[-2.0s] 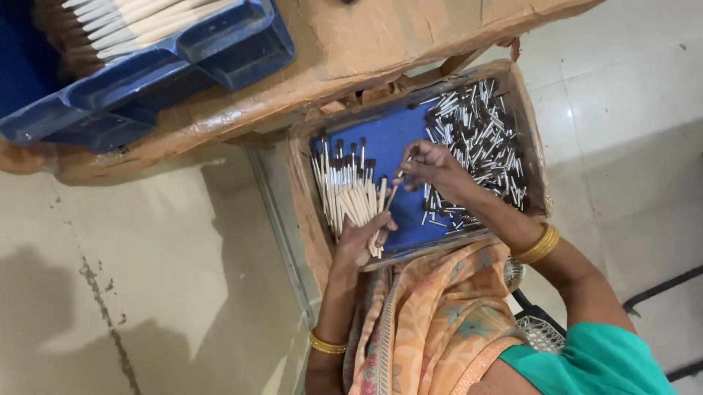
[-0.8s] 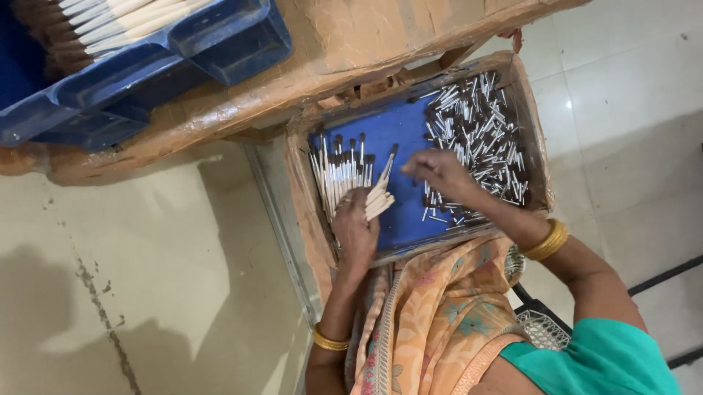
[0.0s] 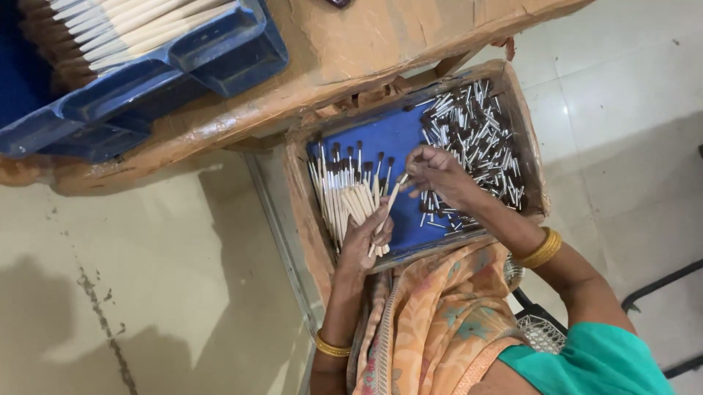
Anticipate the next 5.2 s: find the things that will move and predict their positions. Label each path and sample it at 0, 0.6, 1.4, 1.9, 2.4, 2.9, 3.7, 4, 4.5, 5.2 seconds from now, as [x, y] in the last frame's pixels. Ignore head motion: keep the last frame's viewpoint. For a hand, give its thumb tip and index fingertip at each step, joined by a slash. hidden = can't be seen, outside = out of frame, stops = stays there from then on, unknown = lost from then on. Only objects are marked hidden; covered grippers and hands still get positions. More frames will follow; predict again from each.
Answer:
bunch of wooden handles: [364, 211] [363, 219] [369, 210] [375, 213] [378, 213] [379, 216] [365, 214] [353, 206] [356, 205] [389, 225]
left hand: [380, 210]/[386, 199] [369, 226]/[370, 214] [391, 209]/[394, 195] [389, 206]/[394, 194] [397, 207]/[400, 195] [403, 212]/[405, 201] [366, 221]/[364, 205] [364, 212]/[369, 202] [375, 203]/[381, 195] [394, 219]/[395, 214]
right hand: [411, 164]/[408, 166] [425, 121]/[425, 110] [417, 165]/[418, 161] [425, 174]/[420, 166] [424, 168]/[418, 171] [428, 167]/[422, 171] [415, 167]/[415, 169] [413, 148]/[408, 137] [397, 151]/[398, 140] [409, 183]/[407, 183]

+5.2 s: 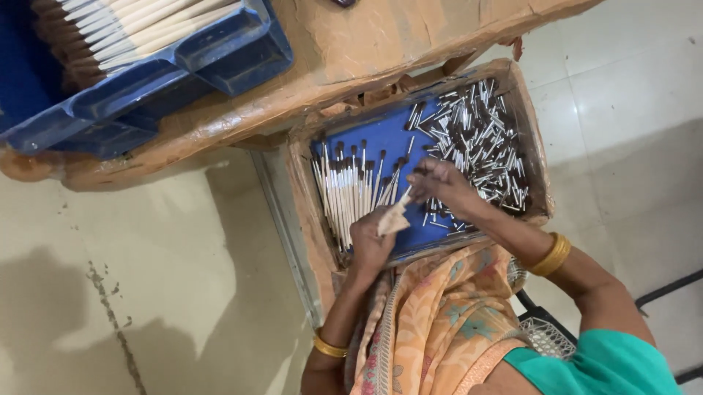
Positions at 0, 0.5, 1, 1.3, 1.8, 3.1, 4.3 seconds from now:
bunch of wooden handles: [391, 222] [353, 210] [364, 214] [393, 220] [357, 218] [377, 213] [365, 213]
left hand: [396, 215]/[397, 210] [370, 211]/[375, 209] [386, 212]/[391, 201] [392, 221]/[396, 199] [360, 225]/[355, 210] [388, 213]/[390, 207] [369, 218]/[364, 206]
right hand: [411, 180]/[409, 180] [403, 149]/[402, 142] [412, 169]/[411, 171] [406, 173]/[406, 174] [407, 141]/[417, 137] [403, 180]/[402, 184] [400, 149]/[396, 136]

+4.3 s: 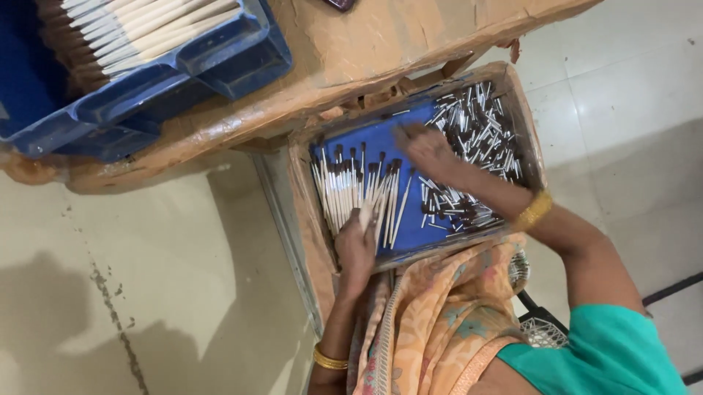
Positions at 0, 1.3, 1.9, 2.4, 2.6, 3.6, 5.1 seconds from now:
left hand: [370, 221]/[365, 208] [362, 225]/[359, 210] [381, 212]/[388, 203] [370, 225]/[370, 212] [367, 222]/[372, 215] [370, 229]/[373, 219] [372, 224]/[375, 228]
right hand: [400, 152]/[396, 139] [427, 144]/[415, 128] [408, 170]/[406, 170] [414, 176]/[416, 174] [421, 143]/[415, 133] [427, 156]/[427, 147] [423, 145]/[418, 129]

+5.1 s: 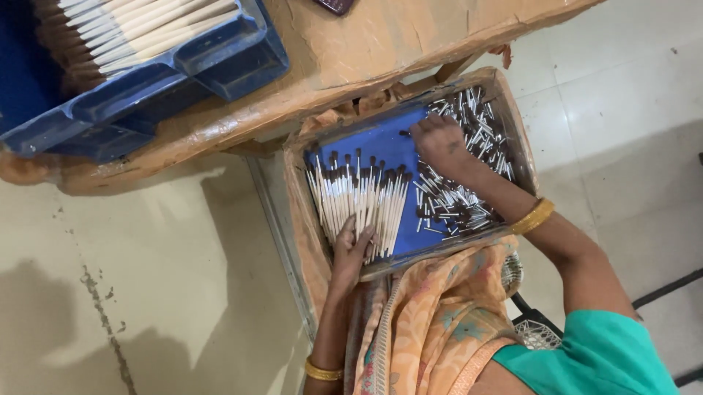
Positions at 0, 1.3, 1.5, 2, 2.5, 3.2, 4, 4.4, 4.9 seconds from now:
bunch of wooden handles: [360, 223] [363, 222] [375, 224] [381, 213] [372, 215] hidden hidden hidden hidden
bundle of assembled paintbrushes: [357, 201] [357, 201] [357, 201] [357, 201] [357, 201] [357, 201] [355, 191] [370, 195] [353, 196]
left hand: [371, 226]/[373, 230] [372, 224]/[372, 211] [380, 221]/[389, 212] [390, 217]/[391, 213] [371, 220]/[372, 207] [388, 222]/[390, 216] [366, 201]/[348, 182] [380, 217]/[357, 202] [366, 200]/[337, 178]
right hand: [421, 147]/[416, 131] [402, 161]/[403, 158] [408, 179]/[405, 180] [401, 184]/[402, 188] [431, 126]/[417, 113] [395, 192]/[397, 194] [355, 200]/[355, 193] [371, 211]/[368, 198] [358, 224]/[351, 171]

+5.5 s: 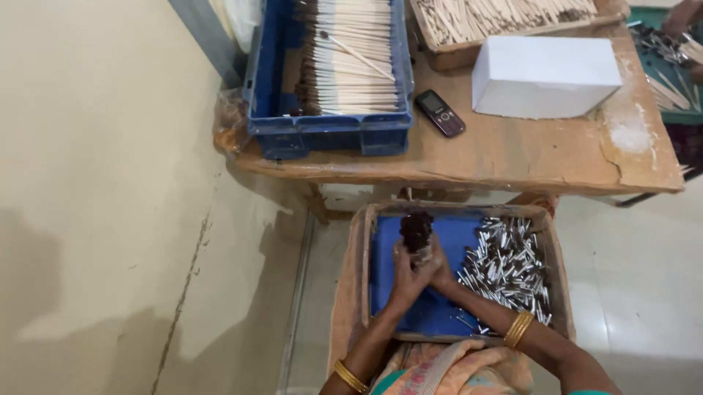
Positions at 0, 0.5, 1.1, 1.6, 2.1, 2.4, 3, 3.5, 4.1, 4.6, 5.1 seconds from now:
bundle of assembled paintbrushes: [417, 241] [336, 33] [351, 72] [342, 84] [352, 90] [352, 90] [352, 90] [352, 90] hidden hidden hidden
thick bunch of wooden handles: hidden hidden hidden hidden [516, 5] [517, 11] [520, 2] [584, 29] [502, 184] [436, 289] [433, 297]
blue tray with taped rim: [464, 272] [464, 272] [464, 272] [464, 272] [455, 255] [449, 261] [449, 251] [459, 242] [466, 271] [472, 265] [472, 265]
left hand: [436, 258]/[418, 237] [388, 253]/[370, 231] [387, 254]/[373, 237] [388, 249]/[375, 233] [390, 246]/[380, 231] [387, 251]/[379, 235] [387, 244]/[380, 230] [372, 241]/[366, 210] [408, 262]/[392, 230] [452, 292]/[451, 285] [449, 304]/[449, 293]
right hand: [410, 267]/[423, 228] [355, 73]/[357, 22] [347, 72]/[351, 42] [337, 82]/[336, 52] outside [480, 21]/[503, 10] [503, 7]/outside [557, 37]/[581, 12] [494, 210]/[496, 188] [436, 314]/[425, 306] [454, 295]/[448, 291]

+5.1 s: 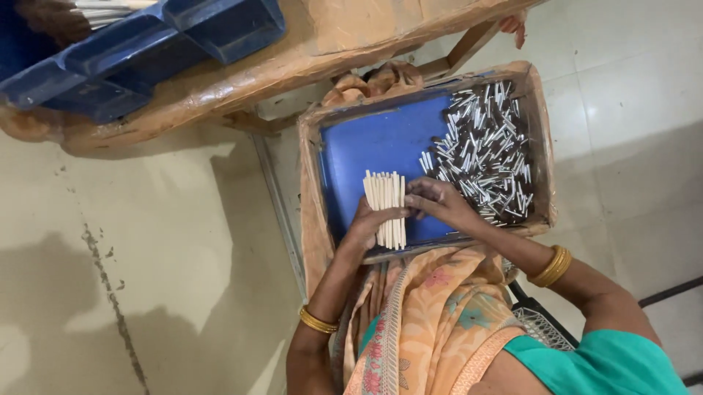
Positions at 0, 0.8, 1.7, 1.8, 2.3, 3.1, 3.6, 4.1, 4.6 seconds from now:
small bunch of wooden handles: hidden [421, 189] [440, 218] [439, 217] [436, 213] [417, 224] [425, 221] [429, 190] [427, 188]
right hand: [409, 200]/[404, 194] [416, 183]/[412, 187] [425, 229]/[399, 217] [424, 228]/[398, 218] [423, 223]/[400, 215] [414, 223]/[401, 205] [428, 234]/[399, 218] [410, 196]/[410, 198] [411, 191]/[409, 190]

